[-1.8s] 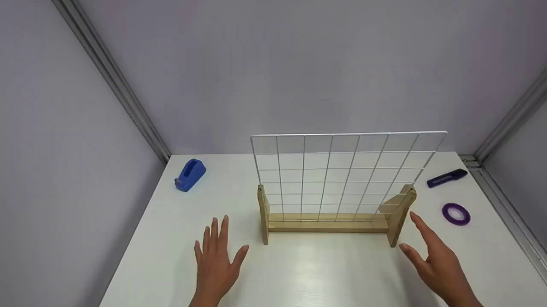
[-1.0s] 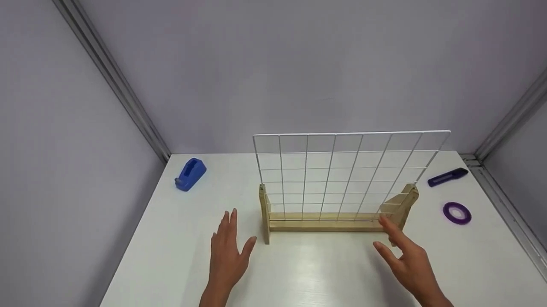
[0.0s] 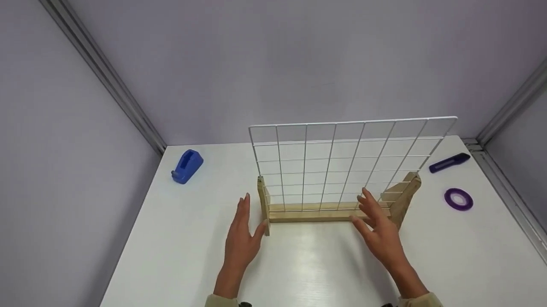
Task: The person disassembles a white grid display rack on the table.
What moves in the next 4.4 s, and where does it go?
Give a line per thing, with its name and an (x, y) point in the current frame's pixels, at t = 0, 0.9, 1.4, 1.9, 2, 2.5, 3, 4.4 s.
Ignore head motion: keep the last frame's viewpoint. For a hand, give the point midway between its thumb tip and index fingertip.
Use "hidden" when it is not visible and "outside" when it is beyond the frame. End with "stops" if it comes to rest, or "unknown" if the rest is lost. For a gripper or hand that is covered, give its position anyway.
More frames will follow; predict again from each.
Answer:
left hand: (259, 205) (265, 197) stops
right hand: (356, 200) (339, 188) (335, 185) (331, 182) stops

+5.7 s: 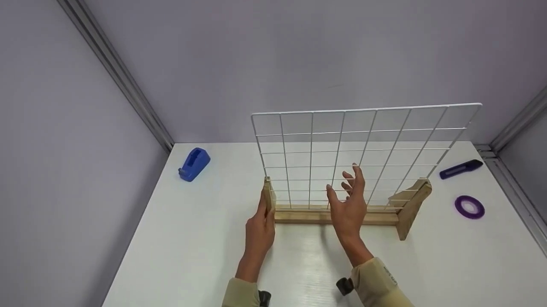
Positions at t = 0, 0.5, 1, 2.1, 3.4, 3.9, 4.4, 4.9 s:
white wire grid panel: (352, 160) (353, 153) (353, 146) (357, 132) (361, 113) (368, 106) (371, 97) (375, 96)
right hand: (340, 174) (342, 170) (343, 165) (346, 154) (350, 139) (355, 134) (359, 127) (364, 126)

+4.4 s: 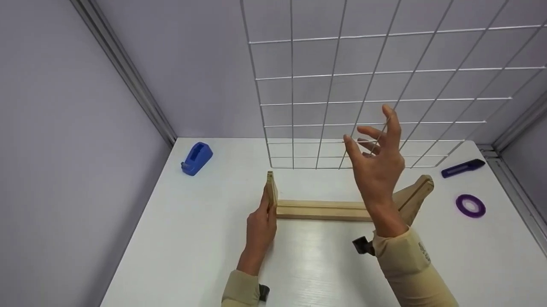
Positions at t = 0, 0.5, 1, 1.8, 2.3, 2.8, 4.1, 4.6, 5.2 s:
white wire grid panel: (376, 92) (380, 92) (378, 103) (374, 114) (376, 117) (376, 125) (373, 143) (370, 147) (367, 158)
wooden rack base: (338, 211) (337, 211) (336, 211) (337, 211) (334, 211) (331, 207) (324, 200) (321, 196) (318, 195)
left hand: (272, 193) (272, 187) (276, 177) (277, 185) (274, 187) (271, 189) (266, 194) (265, 195) (262, 198)
right hand: (363, 123) (368, 121) (372, 128) (373, 135) (377, 138) (377, 145) (380, 162) (380, 165) (379, 172)

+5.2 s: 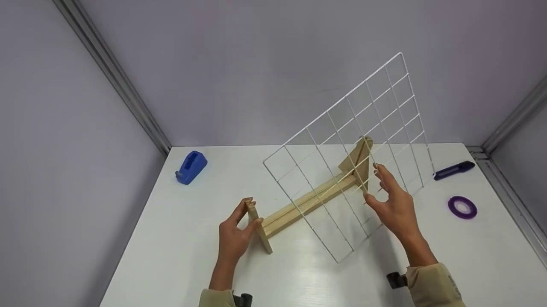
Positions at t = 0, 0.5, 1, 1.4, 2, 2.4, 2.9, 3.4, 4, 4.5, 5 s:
white wire grid panel: (358, 164) (356, 172) (355, 177) (355, 181) (357, 187) (357, 192) (359, 198) (359, 202) (362, 206) (363, 211) (363, 215)
wooden rack base: (311, 201) (307, 200) (305, 199) (302, 197) (300, 196) (297, 195) (295, 195) (295, 195) (295, 194) (293, 194) (290, 193)
left hand: (256, 205) (254, 207) (253, 209) (252, 210) (250, 211) (250, 211) (249, 212) (251, 211) (253, 212) (253, 214) (251, 217)
right hand: (370, 177) (368, 182) (369, 186) (368, 188) (371, 193) (373, 196) (372, 201) (374, 204) (375, 207) (374, 211) (373, 215)

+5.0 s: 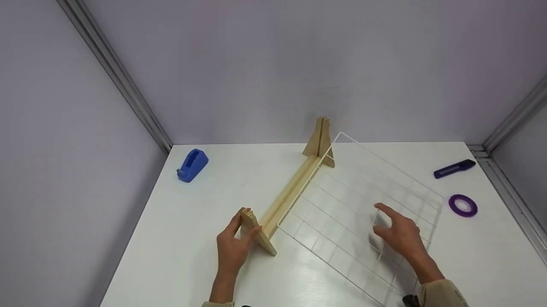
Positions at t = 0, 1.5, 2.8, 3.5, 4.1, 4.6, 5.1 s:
white wire grid panel: (364, 213) (366, 225) stops
left hand: (253, 215) (254, 217) (254, 218) (255, 218) (261, 226) (261, 228) (261, 232)
right hand: (375, 213) (373, 224) (374, 228) (372, 227) (367, 231) stops

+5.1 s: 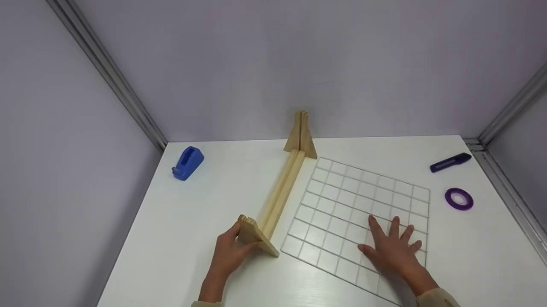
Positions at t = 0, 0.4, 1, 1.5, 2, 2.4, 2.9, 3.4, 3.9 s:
white wire grid panel: (360, 222) (360, 221) (361, 216) (363, 214) (363, 212) (363, 211) (363, 210) stops
left hand: (258, 229) (259, 230) (259, 233) (263, 238) (264, 239) (268, 241) (270, 239) (273, 241) (276, 244)
right hand: (363, 228) (364, 227) (365, 223) (366, 218) (367, 215) (368, 214) (359, 219) (358, 221) (360, 217)

